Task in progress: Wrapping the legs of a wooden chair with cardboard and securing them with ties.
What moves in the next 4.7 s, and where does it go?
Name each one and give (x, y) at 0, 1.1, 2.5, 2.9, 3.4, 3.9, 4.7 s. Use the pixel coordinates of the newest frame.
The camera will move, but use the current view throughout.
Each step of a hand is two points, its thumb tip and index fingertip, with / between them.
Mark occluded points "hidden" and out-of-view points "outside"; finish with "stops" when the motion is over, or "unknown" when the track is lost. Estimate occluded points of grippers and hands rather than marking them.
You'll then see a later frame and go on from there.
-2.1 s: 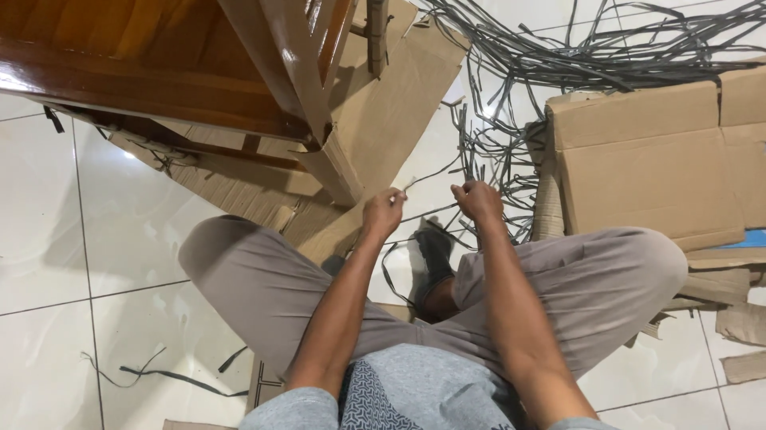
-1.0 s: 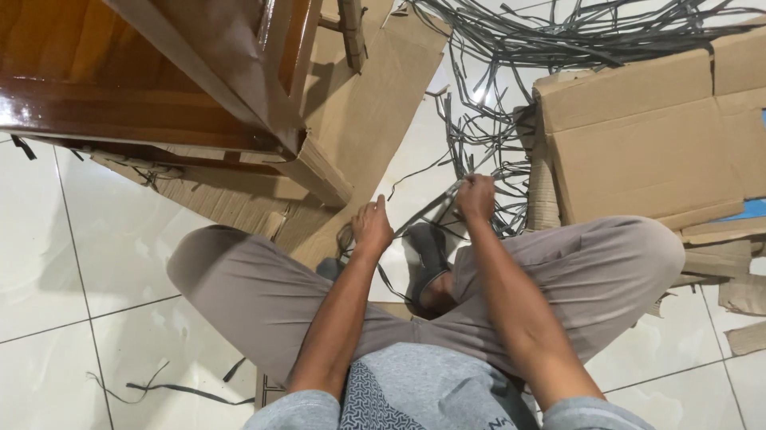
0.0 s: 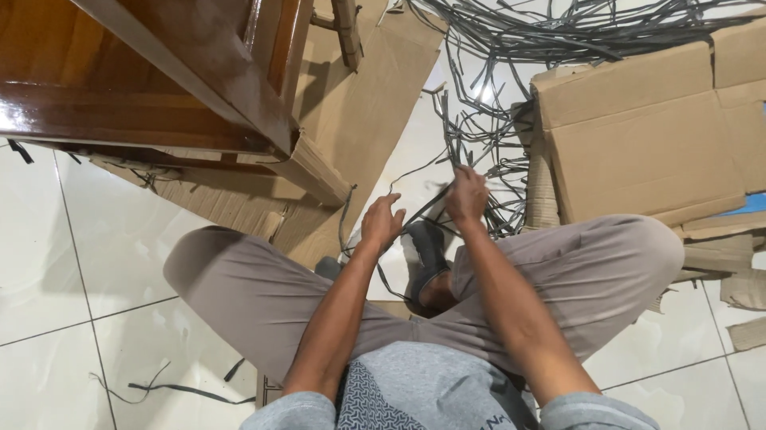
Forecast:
short black plastic tie: (460, 171) (399, 164) (310, 149) (295, 156) (295, 157) (290, 168) (286, 173)
long black plastic strap: (414, 217) (385, 240) stops
folded cardboard sleeve: (317, 172) (315, 166) (306, 145) (294, 153) (295, 154) (295, 157) (280, 166)
left hand: (402, 212)/(398, 197) (352, 187)/(323, 185) (288, 138)/(303, 139) (270, 138)/(269, 122) (287, 180)/(277, 134) (283, 165)/(284, 166) (270, 177)/(274, 177)
right hand: (455, 188)/(453, 172) (405, 167)/(407, 174) (289, 165)/(294, 120) (298, 161)/(302, 138) (294, 165)/(294, 139) (297, 165)/(305, 158) (297, 163)/(304, 157)

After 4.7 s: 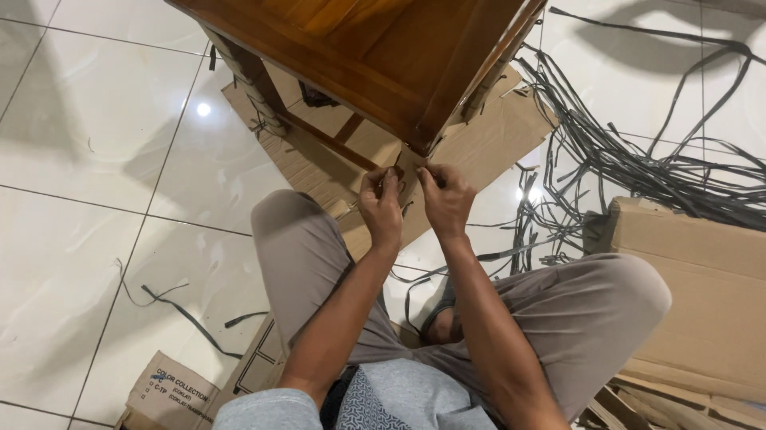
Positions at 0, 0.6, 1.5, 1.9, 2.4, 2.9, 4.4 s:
left hand: (394, 172)/(395, 173) (414, 174)/(415, 179) (411, 193)/(415, 188) (400, 192)/(405, 177) (400, 178)/(400, 175) (403, 175)/(403, 166) (407, 168)/(407, 166)
right hand: (421, 170)/(428, 168) (423, 179)/(419, 181) (413, 171)/(419, 176) (414, 168)/(412, 175) (417, 180)/(414, 171) (419, 184)/(412, 171) (436, 182)/(427, 176)

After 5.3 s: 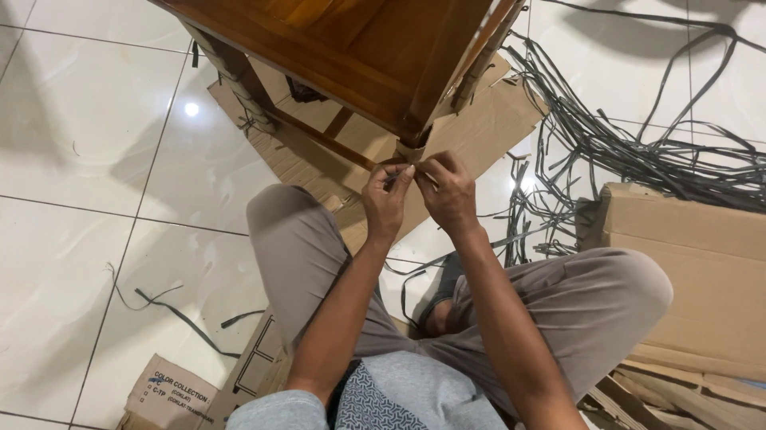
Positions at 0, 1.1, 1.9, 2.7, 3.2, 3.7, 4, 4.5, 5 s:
short black plastic tie: (406, 168) (408, 159) (410, 161) (410, 153) (408, 153) (411, 155) (412, 154) (408, 160) (413, 155)
left hand: (414, 170)/(411, 173) (403, 166)/(402, 169) (401, 167)/(400, 167) (403, 175)/(407, 177) (389, 153)/(390, 157) (396, 163)/(400, 166) (402, 171)/(405, 177) (409, 171)/(409, 175) (408, 167)/(412, 156)
right hand: (419, 170)/(417, 169) (418, 168)/(415, 164) (421, 170)/(420, 163) (423, 155)/(423, 152) (424, 160)/(423, 159) (425, 158)/(426, 157) (423, 159)/(425, 161) (412, 170)/(407, 159) (413, 164)/(409, 160)

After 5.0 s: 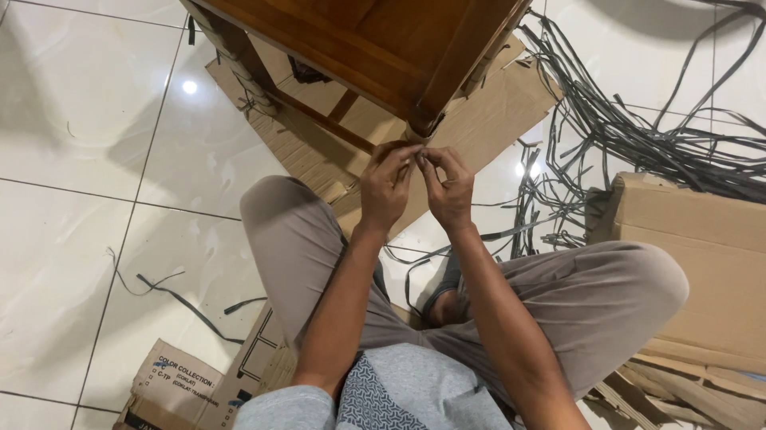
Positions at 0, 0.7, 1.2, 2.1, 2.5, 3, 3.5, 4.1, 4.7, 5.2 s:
left hand: (417, 161)/(421, 149) (413, 151)/(416, 148) (412, 150)/(416, 146) (409, 155)/(410, 152) (412, 154)/(413, 150) (409, 146)/(412, 149) (405, 145)/(409, 144) (422, 155)/(420, 158) (420, 158)/(408, 158) (454, 183)/(446, 189)
right hand: (422, 157)/(418, 154) (423, 153)/(427, 152) (420, 152)/(418, 151) (419, 159)/(416, 151) (420, 158)/(417, 152) (425, 158)/(422, 155) (427, 165)/(429, 166) (423, 172)/(424, 171) (430, 178)/(429, 179) (456, 191)/(456, 192)

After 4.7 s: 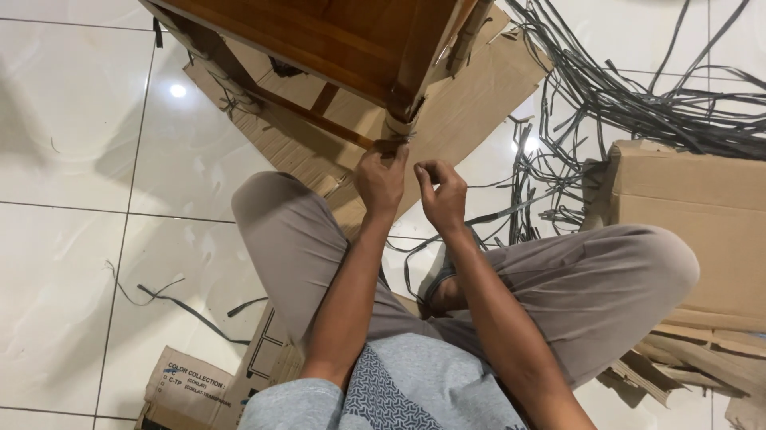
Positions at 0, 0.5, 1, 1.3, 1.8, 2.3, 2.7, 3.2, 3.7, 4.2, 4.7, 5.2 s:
short black plastic tie: hidden hidden hidden hidden hidden (536, 219) (527, 220) (535, 196) (481, 183) (432, 170) (423, 174) (450, 115)
long black plastic strap: (432, 240) (432, 240) (472, 222) (475, 223) (472, 225) (471, 226) (471, 225) (474, 223) (430, 231) stops
left hand: (407, 147)/(394, 148) (446, 170)/(438, 176) (472, 212)/(467, 214) (471, 233)/(471, 231) (470, 235)/(471, 233) (470, 236)/(470, 234) (470, 237)/(470, 234) (472, 229)/(472, 227) (483, 176)/(479, 179) (427, 153)/(431, 157) (412, 153)/(418, 157) (362, 127)/(364, 130)
right hand: (418, 168)/(418, 169) (448, 178)/(447, 179) (479, 209)/(480, 208) (527, 213)/(538, 213) (542, 235)/(546, 233) (531, 237)/(529, 225) (523, 233)/(514, 227) (529, 193)/(538, 190) (491, 201)/(491, 195) (481, 200)/(479, 197) (440, 184)/(438, 192) (458, 126)/(455, 134)

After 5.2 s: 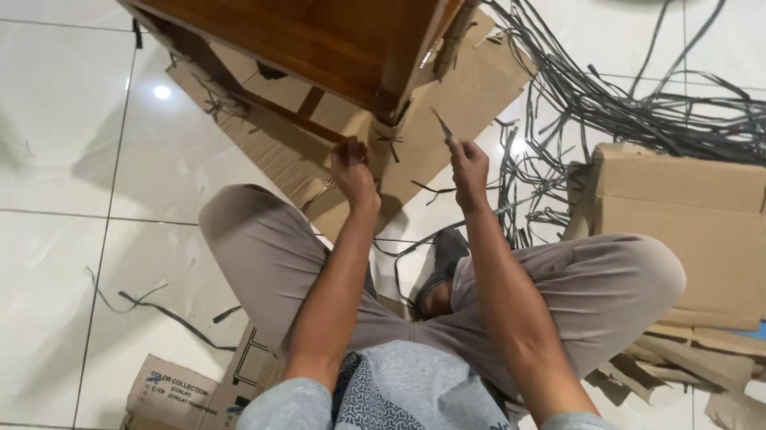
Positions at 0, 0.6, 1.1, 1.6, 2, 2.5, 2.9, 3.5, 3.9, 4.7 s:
short black plastic tie: (443, 127) (395, 121) (387, 144) (384, 164) (389, 169) (393, 168) (391, 165) (384, 162) (386, 159) (386, 154)
left hand: (353, 139)/(355, 141) (367, 121)/(371, 123) (366, 154)/(366, 152) (385, 158)/(376, 153) (394, 158)/(386, 158) (397, 153)/(388, 153) (389, 169)/(387, 163) (380, 164)/(380, 177) (384, 155)/(379, 151) (383, 165)/(379, 163)
right hand: (450, 138)/(448, 146) (396, 122)/(409, 130) (409, 138)/(410, 146) (395, 164)/(395, 170) (388, 179)/(386, 177) (404, 174)/(399, 164) (390, 170)/(389, 163) (390, 166)/(389, 164) stops

